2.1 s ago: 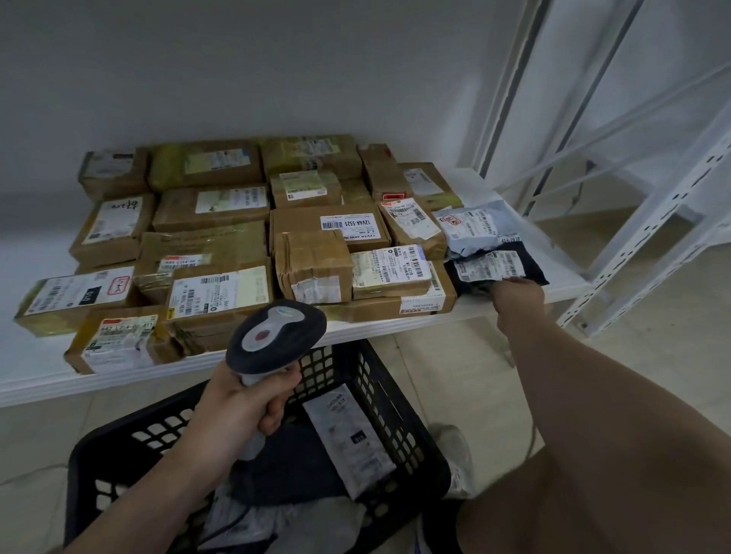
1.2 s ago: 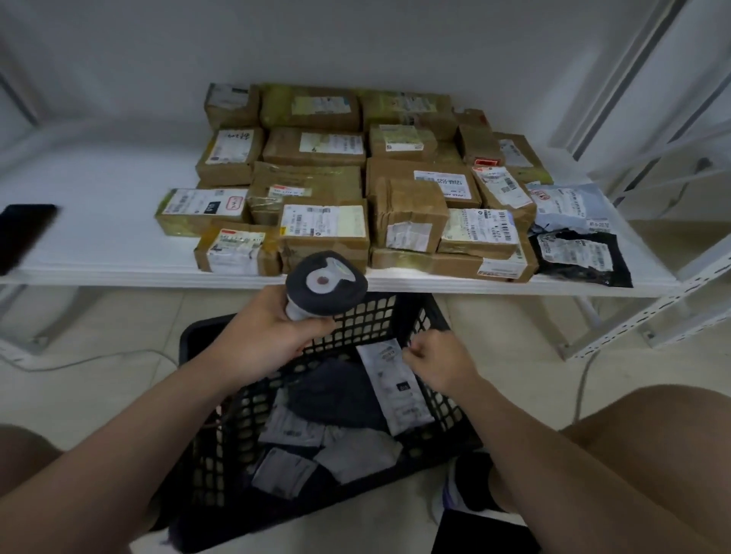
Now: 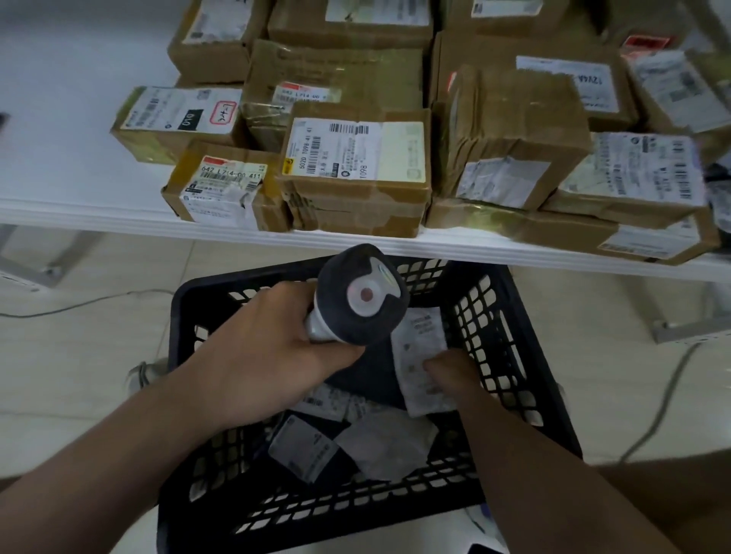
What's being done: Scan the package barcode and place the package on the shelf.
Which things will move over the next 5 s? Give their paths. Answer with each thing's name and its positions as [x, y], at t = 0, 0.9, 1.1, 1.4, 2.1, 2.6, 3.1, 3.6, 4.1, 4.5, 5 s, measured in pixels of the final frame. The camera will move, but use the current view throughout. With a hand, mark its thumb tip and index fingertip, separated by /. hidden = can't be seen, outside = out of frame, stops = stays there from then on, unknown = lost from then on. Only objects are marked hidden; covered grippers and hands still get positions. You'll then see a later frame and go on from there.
handheld barcode scanner: [356, 299] [301, 294] [255, 251] [254, 232] [281, 200] [289, 239] [291, 239] [262, 236] [248, 245] [257, 257] [304, 276]
long white bubble mailer: [423, 361] [408, 378] [438, 323] [439, 152] [429, 192] [438, 191] [426, 185] [431, 177] [482, 145] [463, 187] [535, 94]
left hand: [370, 341]/[347, 325] [331, 381]/[327, 352] [315, 332]/[298, 337] [303, 307]/[314, 284] [357, 291]/[362, 262] [354, 307]/[359, 300] [358, 313]/[363, 313] [326, 300]/[339, 283] [332, 329]/[328, 309] [331, 347]/[337, 317] [363, 376]/[344, 340]
right hand: [427, 367]/[434, 374] [422, 362]/[429, 342] [445, 300]/[440, 267] [468, 167]/[473, 107] [449, 179]/[435, 157] [460, 179]/[464, 146] [434, 182]/[433, 147] [449, 167]/[451, 133] [515, 125]/[512, 95] [473, 142]/[472, 121] [517, 104]/[517, 80]

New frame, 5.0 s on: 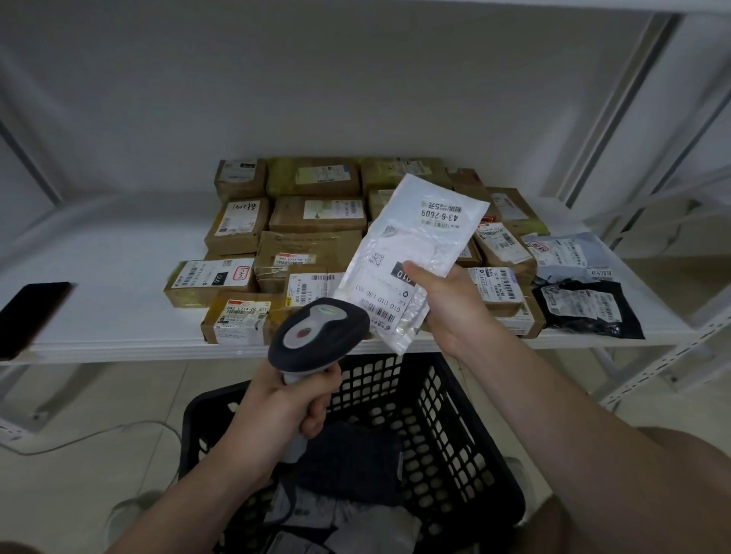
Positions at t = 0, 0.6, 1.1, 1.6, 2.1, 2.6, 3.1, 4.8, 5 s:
handheld barcode scanner: [315, 346] [332, 353] [333, 353] [335, 353] [336, 353] [335, 353] [337, 355] [400, 346] [404, 346]
long white bubble mailer: [411, 260] [411, 254] [410, 257] [410, 258] [411, 260] [411, 259] [409, 257] [607, 242] [617, 276]
left hand: [344, 380]/[333, 382] [355, 385]/[343, 393] [357, 382]/[344, 389] [358, 384]/[346, 394] [362, 385]/[345, 388] [360, 384]/[349, 390] [362, 386]/[346, 397] [420, 373]/[421, 376] [425, 375]/[424, 374]
right hand: [403, 266]/[402, 255] [407, 259]/[408, 253] [405, 261]/[406, 254] [406, 263]/[405, 256] [407, 263]/[407, 256] [407, 262]/[406, 255] [407, 262]/[408, 253] [626, 254]/[644, 237] [630, 292]/[648, 282]

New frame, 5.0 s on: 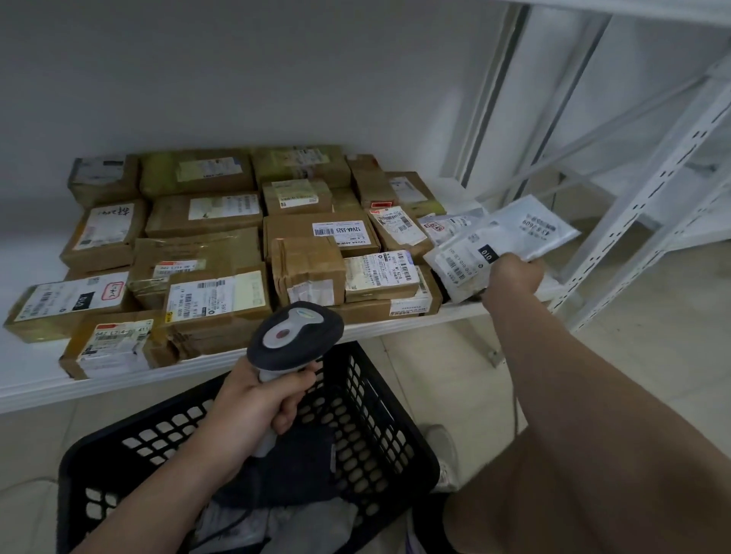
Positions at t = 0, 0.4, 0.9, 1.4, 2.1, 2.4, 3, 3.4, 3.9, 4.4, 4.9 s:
handheld barcode scanner: [291, 348] [294, 346] [297, 348] [274, 357] [208, 417] [214, 423] [214, 419] [209, 412] [190, 391] [172, 370] [188, 369]
long white bubble mailer: [499, 247] [495, 259] [491, 274] stops
white mailer with red stamp: [312, 527] [312, 527] [312, 527] [312, 527] [312, 527] [312, 527] [308, 552] [310, 492] [301, 424] [290, 341] [293, 326]
left hand: [313, 375]/[316, 373] [320, 373]/[319, 370] [326, 377]/[320, 373] [301, 383]/[300, 380] [218, 455]/[206, 451] [217, 461]/[195, 463] [217, 456]/[195, 457] [215, 452]/[193, 449] [211, 422]/[203, 427] [197, 401]/[190, 403] [210, 397]/[205, 401]

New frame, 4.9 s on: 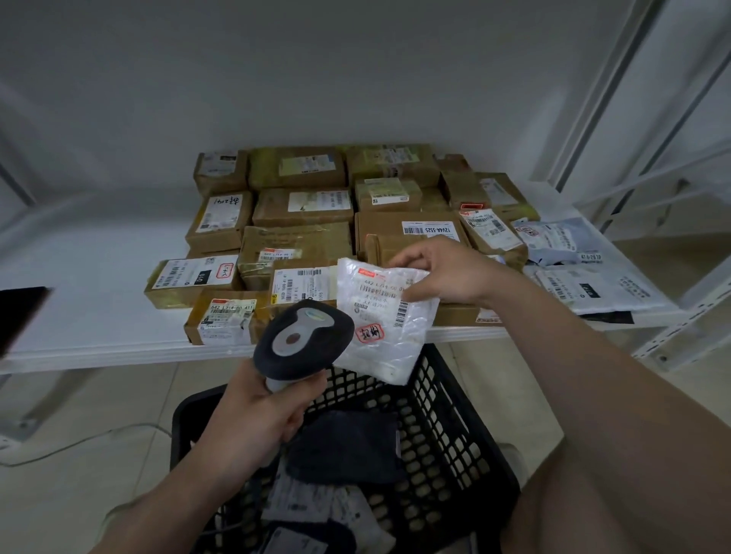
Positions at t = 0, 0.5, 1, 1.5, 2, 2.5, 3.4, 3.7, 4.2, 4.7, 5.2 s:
handheld barcode scanner: [300, 348] [294, 348] [292, 351] [286, 352] [288, 353] [286, 352] [285, 353] [285, 353] [285, 352] [268, 344] [266, 344]
white mailer with red stamp: [383, 320] [384, 325] [373, 323] [370, 324] [368, 323] [368, 323] [367, 324] [367, 324] [366, 323] [339, 244] [324, 247]
left hand: [323, 377]/[310, 380] [325, 377]/[314, 391] [322, 375]/[315, 386] [319, 375]/[313, 386] [319, 375]/[315, 386] [318, 376]/[310, 387] [317, 375]/[313, 386] [318, 376]/[313, 386] [316, 376]/[312, 384] [303, 369]/[306, 369] [303, 372]/[303, 366]
right hand: [403, 299]/[386, 273] [395, 278]/[391, 275] [385, 280]/[382, 280] [382, 281]/[380, 281] [383, 281]/[381, 280] [383, 282]/[380, 279] [382, 281]/[380, 280] [384, 282]/[380, 280] [381, 281]/[379, 280] [379, 269]/[367, 250] [353, 276]/[346, 255]

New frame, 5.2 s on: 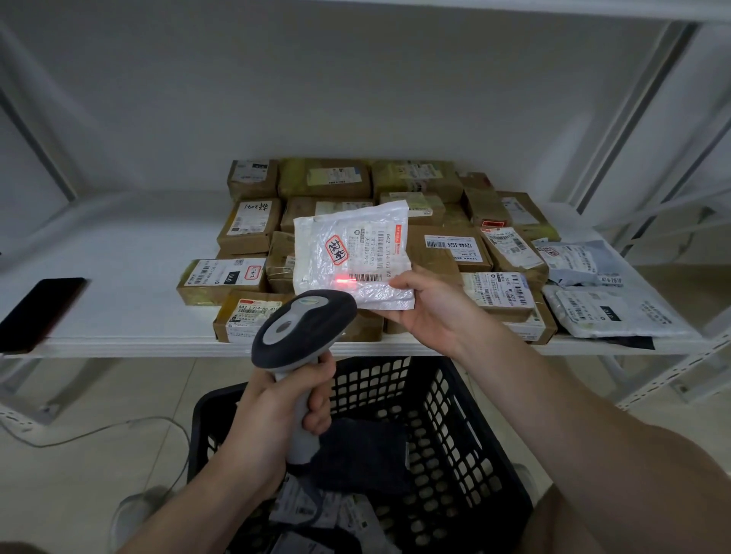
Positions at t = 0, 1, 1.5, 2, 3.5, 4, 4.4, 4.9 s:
handheld barcode scanner: [303, 343] [387, 340] [420, 349] [418, 347] [305, 378] [315, 378] [319, 362] [288, 326]
white mailer with red stamp: [353, 256] [530, 235] [604, 292] [598, 299] hidden [603, 302] stops
dark gray poly bag with white label: [312, 543] [312, 543] [312, 543] [312, 543] outside [322, 547] [343, 512] [375, 392]
left hand: [338, 371]/[334, 367] [412, 363]/[415, 359] [450, 372]/[442, 366] [440, 369]/[441, 366] [313, 410]/[298, 412] [321, 410]/[307, 413] [329, 394]/[319, 396] [318, 361]/[317, 361]
right hand: [381, 285]/[373, 265] [577, 255]/[578, 239] [644, 310]/[652, 301] [619, 298]/[681, 330] outside [336, 545]/[322, 541] [338, 511]/[343, 478] [398, 423]/[381, 384]

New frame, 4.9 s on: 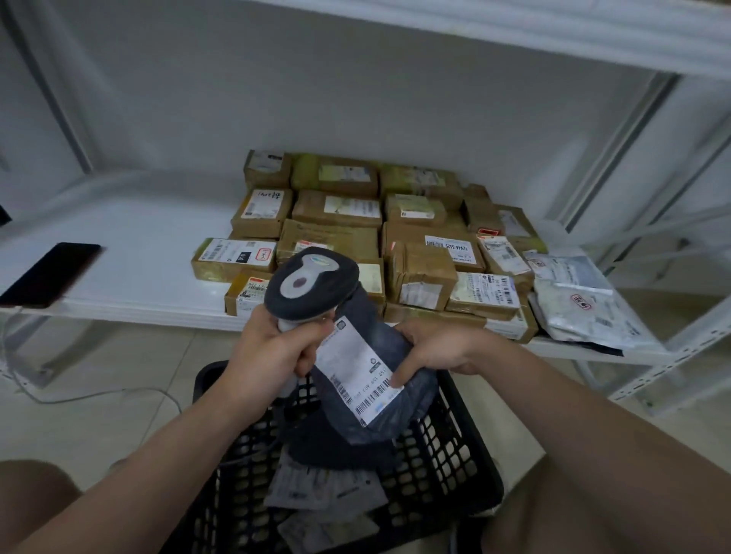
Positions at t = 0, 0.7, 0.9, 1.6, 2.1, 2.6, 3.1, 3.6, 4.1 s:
handheld barcode scanner: [308, 291] [328, 296] [339, 299] [337, 312] [335, 306] [309, 291] [307, 289] [329, 306] [341, 312]
dark gray poly bag with white label: [371, 368] [394, 251] [403, 246] [406, 251] [392, 256] [368, 277] [368, 276] [393, 256] [397, 254]
left hand: [333, 322]/[329, 325] [351, 322]/[349, 326] [362, 327]/[359, 334] [362, 338]/[354, 347] [354, 335]/[357, 335] [341, 309]/[338, 309] [340, 308]/[339, 308] [357, 328]/[347, 337] [363, 337]/[352, 348]
right hand: [392, 392]/[377, 360] [387, 288]/[389, 265] [394, 289]/[393, 264] [401, 302]/[399, 274] [399, 302]/[393, 283] [402, 308]/[391, 297] [399, 307]/[387, 293] [391, 301]/[394, 279] [393, 299]/[392, 275]

